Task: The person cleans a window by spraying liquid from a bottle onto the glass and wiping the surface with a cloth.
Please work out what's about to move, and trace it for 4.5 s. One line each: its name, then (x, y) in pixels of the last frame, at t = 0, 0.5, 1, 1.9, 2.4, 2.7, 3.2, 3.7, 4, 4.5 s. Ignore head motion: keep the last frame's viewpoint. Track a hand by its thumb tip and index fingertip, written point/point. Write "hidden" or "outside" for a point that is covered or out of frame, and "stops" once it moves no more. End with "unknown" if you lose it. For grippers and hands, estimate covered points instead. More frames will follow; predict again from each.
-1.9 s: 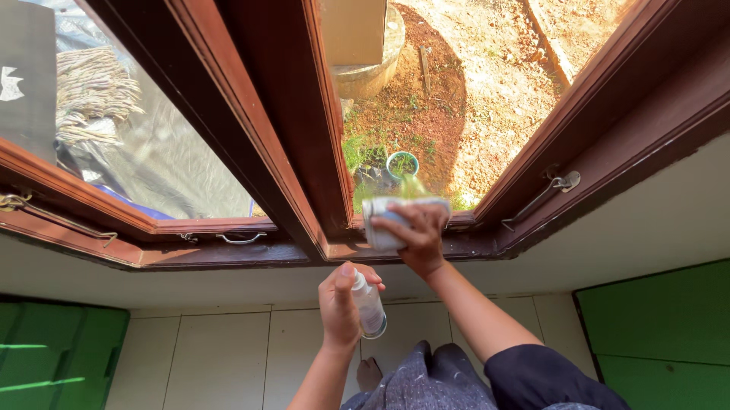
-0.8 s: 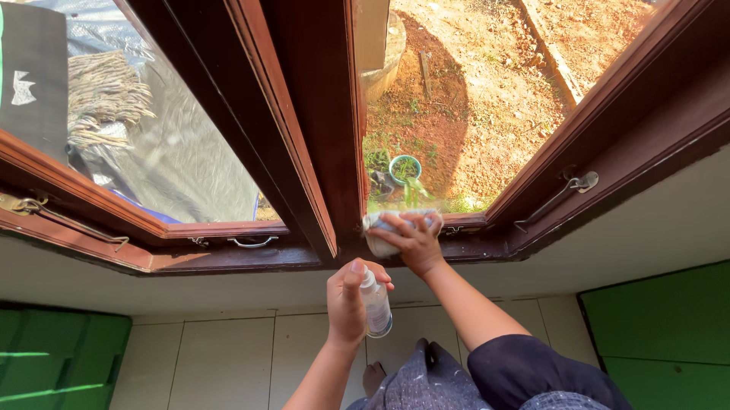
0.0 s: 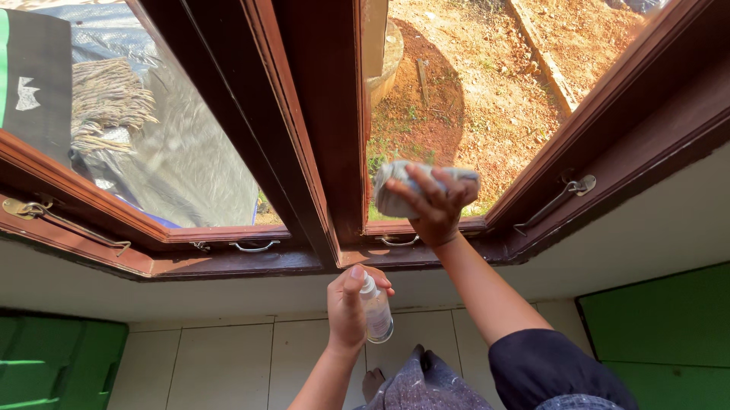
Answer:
light grey cloth: (422, 188) (404, 234) (408, 219) (403, 226) (404, 242) (404, 243) (413, 205) (405, 225) (402, 245) (401, 244)
right hand: (402, 189)/(393, 182) (400, 236)/(376, 230) (398, 227)/(382, 215) (400, 229)/(376, 223) (407, 250)/(376, 238) (408, 253)/(377, 238) (403, 216)/(387, 202) (402, 229)/(379, 221) (401, 248)/(377, 240) (404, 250)/(376, 240)

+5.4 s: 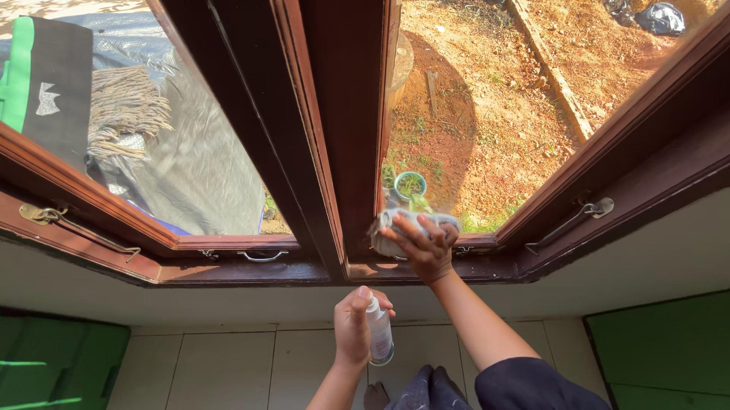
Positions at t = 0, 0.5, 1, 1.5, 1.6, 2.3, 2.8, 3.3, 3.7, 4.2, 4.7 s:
light grey cloth: (413, 232) (410, 257) (425, 226) (418, 219) (417, 228) (418, 255) (417, 256) (468, 219) (465, 221) (449, 253) (448, 252)
small clear spray bottle: (379, 331) (379, 335) (385, 332) (381, 330) (381, 329) (406, 323) (435, 319) (453, 316) stops
left hand: (363, 290)/(384, 307) (364, 293)/(384, 311) (369, 289)/(390, 308) (364, 289)/(386, 306) (363, 287)/(386, 305) (395, 284)/(413, 304) (428, 279)/(442, 302) (442, 278)/(457, 298) stops
right hand: (402, 235)/(386, 228) (406, 262)/(384, 253) (401, 241)/(400, 222) (401, 222)/(388, 215) (399, 230)/(387, 223) (411, 259)/(392, 250) (403, 268)/(392, 253) (444, 230)/(437, 216) (448, 226)/(435, 216) (435, 262)/(424, 250) (436, 260)/(425, 248)

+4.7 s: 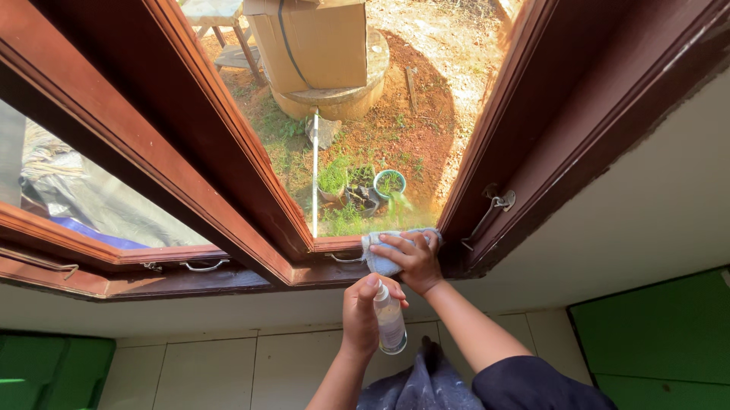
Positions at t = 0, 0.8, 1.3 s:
light grey cloth: (399, 249) (412, 204) (406, 243)
small clear spray bottle: (389, 320) (393, 305) (398, 308)
right hand: (388, 259)/(374, 248) (393, 207)/(380, 199) (387, 254)/(380, 241)

